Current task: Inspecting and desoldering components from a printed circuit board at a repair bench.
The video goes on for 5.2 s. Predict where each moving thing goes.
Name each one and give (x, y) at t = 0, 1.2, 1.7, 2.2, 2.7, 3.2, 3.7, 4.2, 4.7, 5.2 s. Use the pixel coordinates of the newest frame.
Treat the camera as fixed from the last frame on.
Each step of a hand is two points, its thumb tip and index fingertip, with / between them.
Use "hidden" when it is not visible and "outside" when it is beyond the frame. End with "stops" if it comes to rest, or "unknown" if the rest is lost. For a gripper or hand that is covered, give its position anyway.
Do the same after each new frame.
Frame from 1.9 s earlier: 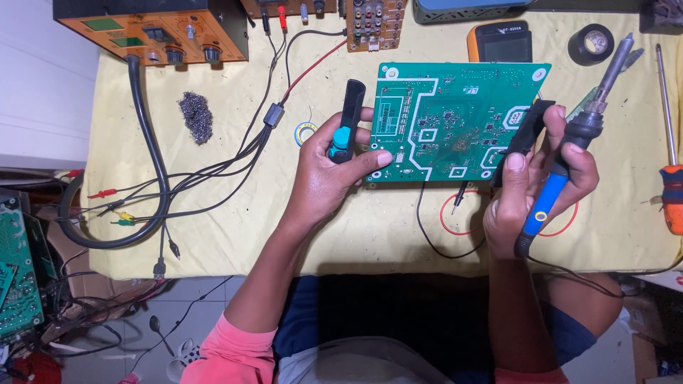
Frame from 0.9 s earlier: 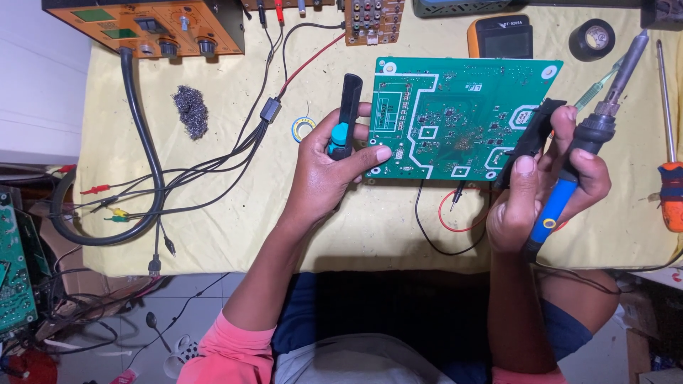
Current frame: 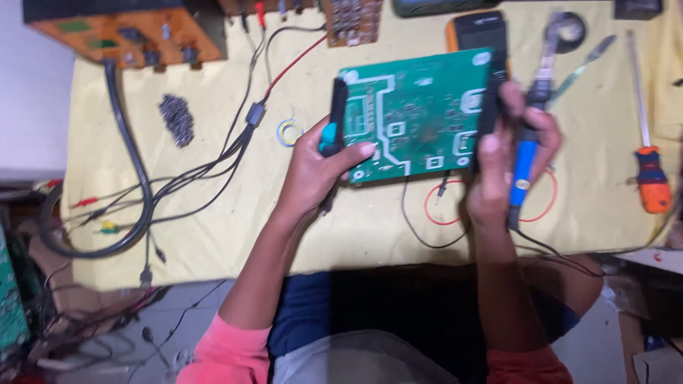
green circuit board: (418, 115) (377, 127) (388, 124) (390, 125) (390, 125) (390, 125) (394, 122) (400, 145) (369, 169) (362, 169)
blue-handled soldering iron: (531, 128) outside outside hidden hidden hidden hidden hidden hidden hidden
black and teal desoldering pump: (332, 142) (318, 151) (313, 157) (319, 74) (306, 72) stops
small orange screwdriver: hidden (538, 117) (538, 117) (538, 117) (538, 117) (536, 110) (561, 128) (480, 165) (390, 228) (402, 166)
left hand: (373, 145)/(362, 133) (348, 135)/(340, 140) (342, 138)/(333, 147) (330, 81)/(338, 38) (329, 76)/(334, 45) (342, 131)/(317, 97) (344, 109)/(339, 89) (340, 125)/(338, 101) (310, 116)/(329, 106) (315, 118)/(329, 113)
right hand: (492, 138)/(533, 118) outside outside (535, 107)/(523, 108) (568, 148)/(556, 143) (533, 126)/(543, 113) (550, 149)/(554, 131) (444, 164)/(456, 144) (379, 218)/(374, 203) (405, 172)/(396, 158)

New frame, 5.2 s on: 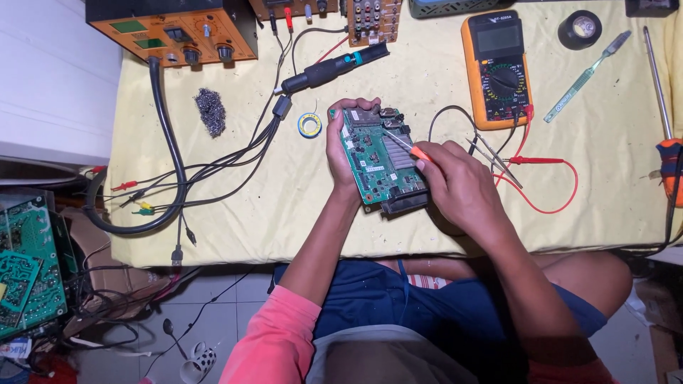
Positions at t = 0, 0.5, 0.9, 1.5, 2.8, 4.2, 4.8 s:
green circuit board: (381, 158) (380, 162) (381, 162) (382, 163) (389, 159) (396, 156) (386, 162)
small orange screwdriver: (419, 154) (410, 152) (407, 152) (409, 151) (412, 150) (438, 139) (449, 134)
left hand: (338, 112)/(350, 107) (345, 113)/(358, 108) (346, 115)/(357, 109) (345, 116)/(357, 109) (360, 119)/(367, 109) (349, 107)/(364, 101) (352, 106)/(372, 93)
right hand: (423, 161)/(413, 148) (415, 163)/(404, 147) (411, 161)/(401, 145) (416, 157)/(402, 144) (418, 152)/(413, 163) (442, 144)/(442, 142) (453, 138)/(462, 143)

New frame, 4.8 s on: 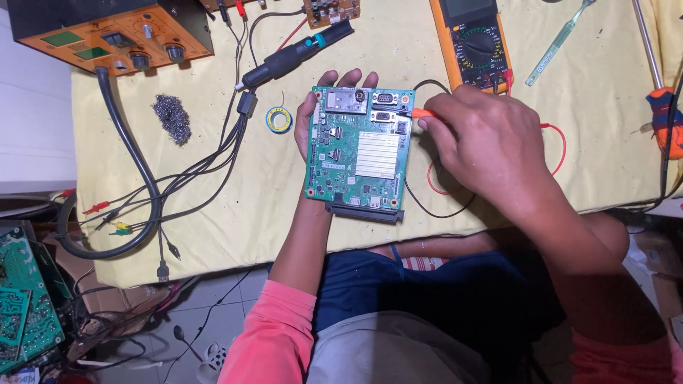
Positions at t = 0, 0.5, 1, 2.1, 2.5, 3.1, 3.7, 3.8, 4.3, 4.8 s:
left hand: (317, 94)/(335, 77) (318, 95)/(337, 85) (318, 95)/(337, 91) (323, 94)/(343, 91) (328, 94)/(348, 90) (334, 94)/(355, 92) (333, 95)/(354, 91) (334, 96)/(354, 91) (336, 95)/(354, 92) (342, 94)/(360, 93)
right hand: (427, 116)/(438, 120) (417, 118)/(439, 128) (416, 116)/(443, 128) (422, 117)/(438, 127) (424, 116)/(445, 135) (429, 115)/(441, 141) (428, 114)/(434, 142) (428, 114)/(433, 142) (427, 114)/(434, 143) (436, 110)/(459, 130)

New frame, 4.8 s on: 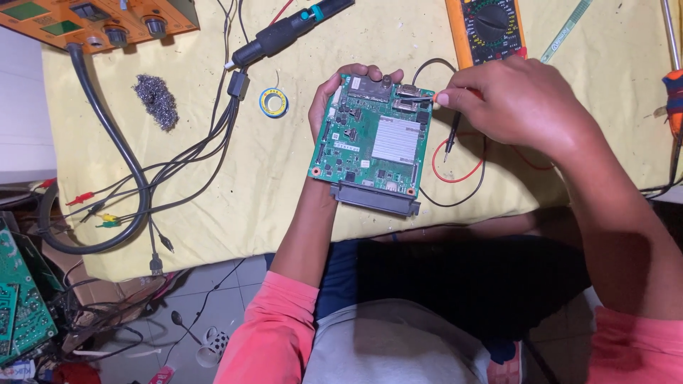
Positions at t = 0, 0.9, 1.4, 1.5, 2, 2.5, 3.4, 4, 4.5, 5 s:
green circuit board: (371, 140) (371, 128) (368, 124) (370, 123) (379, 122) (373, 124) (378, 124) (375, 124) (374, 123) (376, 129)
small orange screwdriver: (438, 98) (403, 108) (401, 102) (402, 101) (406, 102) (399, 104) (403, 108) (409, 100) (410, 102) (425, 121)
left hand: (342, 74)/(363, 73) (320, 76)/(336, 69) (323, 76)/(338, 70) (325, 76)/(339, 70) (334, 81)/(341, 72) (330, 80)/(337, 71) (338, 83)/(346, 70) (331, 81)/(338, 71) (332, 85)/(337, 71) (331, 93)/(343, 76)
right hand: (444, 92)/(468, 114) (410, 113)/(411, 111) (406, 106)/(421, 108) (407, 106)/(420, 108) (407, 98)/(419, 120) (403, 105)/(421, 112) (403, 103)/(425, 130) (412, 104)/(432, 110) (415, 105)/(432, 111) (425, 126)/(445, 135)

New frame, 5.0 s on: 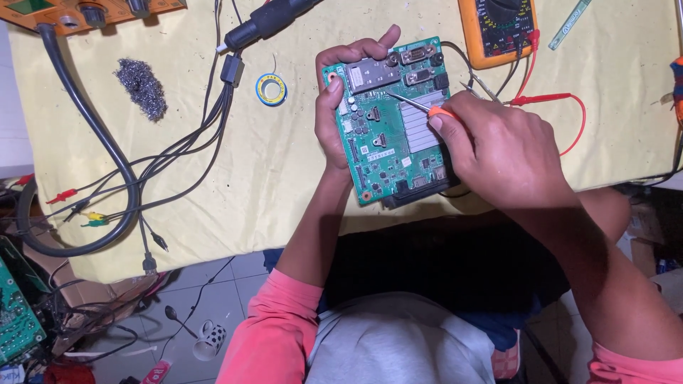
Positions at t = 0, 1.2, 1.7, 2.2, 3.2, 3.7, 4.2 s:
green circuit board: (392, 122) (393, 122) (390, 118) (382, 112) (374, 106) stops
small orange screwdriver: (439, 112) (438, 105) (421, 106) (412, 97) (397, 89) (447, 73) (397, 108)
left hand: (343, 82)/(356, 63) (347, 75)/(360, 60) (346, 74)/(358, 60) (340, 68)/(355, 56) (328, 69)/(330, 57) (316, 67)/(324, 55) (309, 71)/(330, 56)
right hand: (440, 118)/(459, 126) (439, 110)/(462, 119) (424, 112)/(437, 114) (416, 103)/(431, 106) (397, 84)/(412, 105) (426, 79)/(438, 85) (405, 119)/(394, 99)

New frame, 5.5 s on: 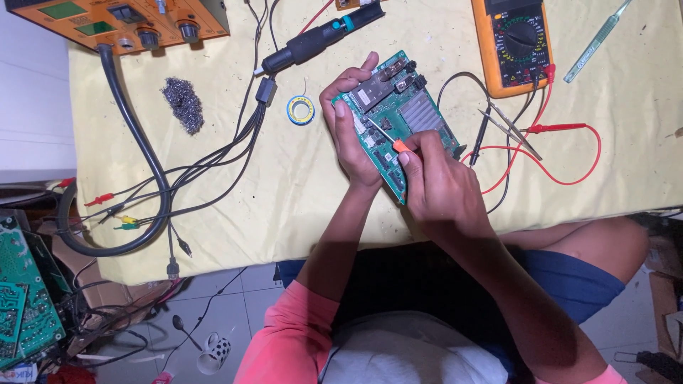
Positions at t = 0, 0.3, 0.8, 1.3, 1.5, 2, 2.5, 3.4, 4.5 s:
green circuit board: (397, 124) (391, 121) (389, 122) (393, 133) (406, 136) (412, 138) (416, 131) (447, 130) (451, 116)
small orange screwdriver: (400, 146) (397, 143) (394, 144) (437, 120) (459, 116) (461, 118) (470, 96) (505, 92) (508, 110)
left hand: (341, 104)/(357, 87) (337, 106)/(352, 88) (338, 107)/(346, 90) (332, 89)/(354, 82) (342, 86)/(360, 85) (349, 85)/(363, 91) (355, 86)/(364, 92) (398, 91)/(393, 100) (397, 84)/(398, 65)
right hand: (407, 154)/(409, 150) (405, 147)/(412, 151) (402, 144)/(415, 156) (444, 126)/(450, 131) (463, 121)/(464, 125) (466, 121)/(465, 120) (471, 104)/(464, 89) (490, 108)/(487, 86) (484, 122)/(482, 75)

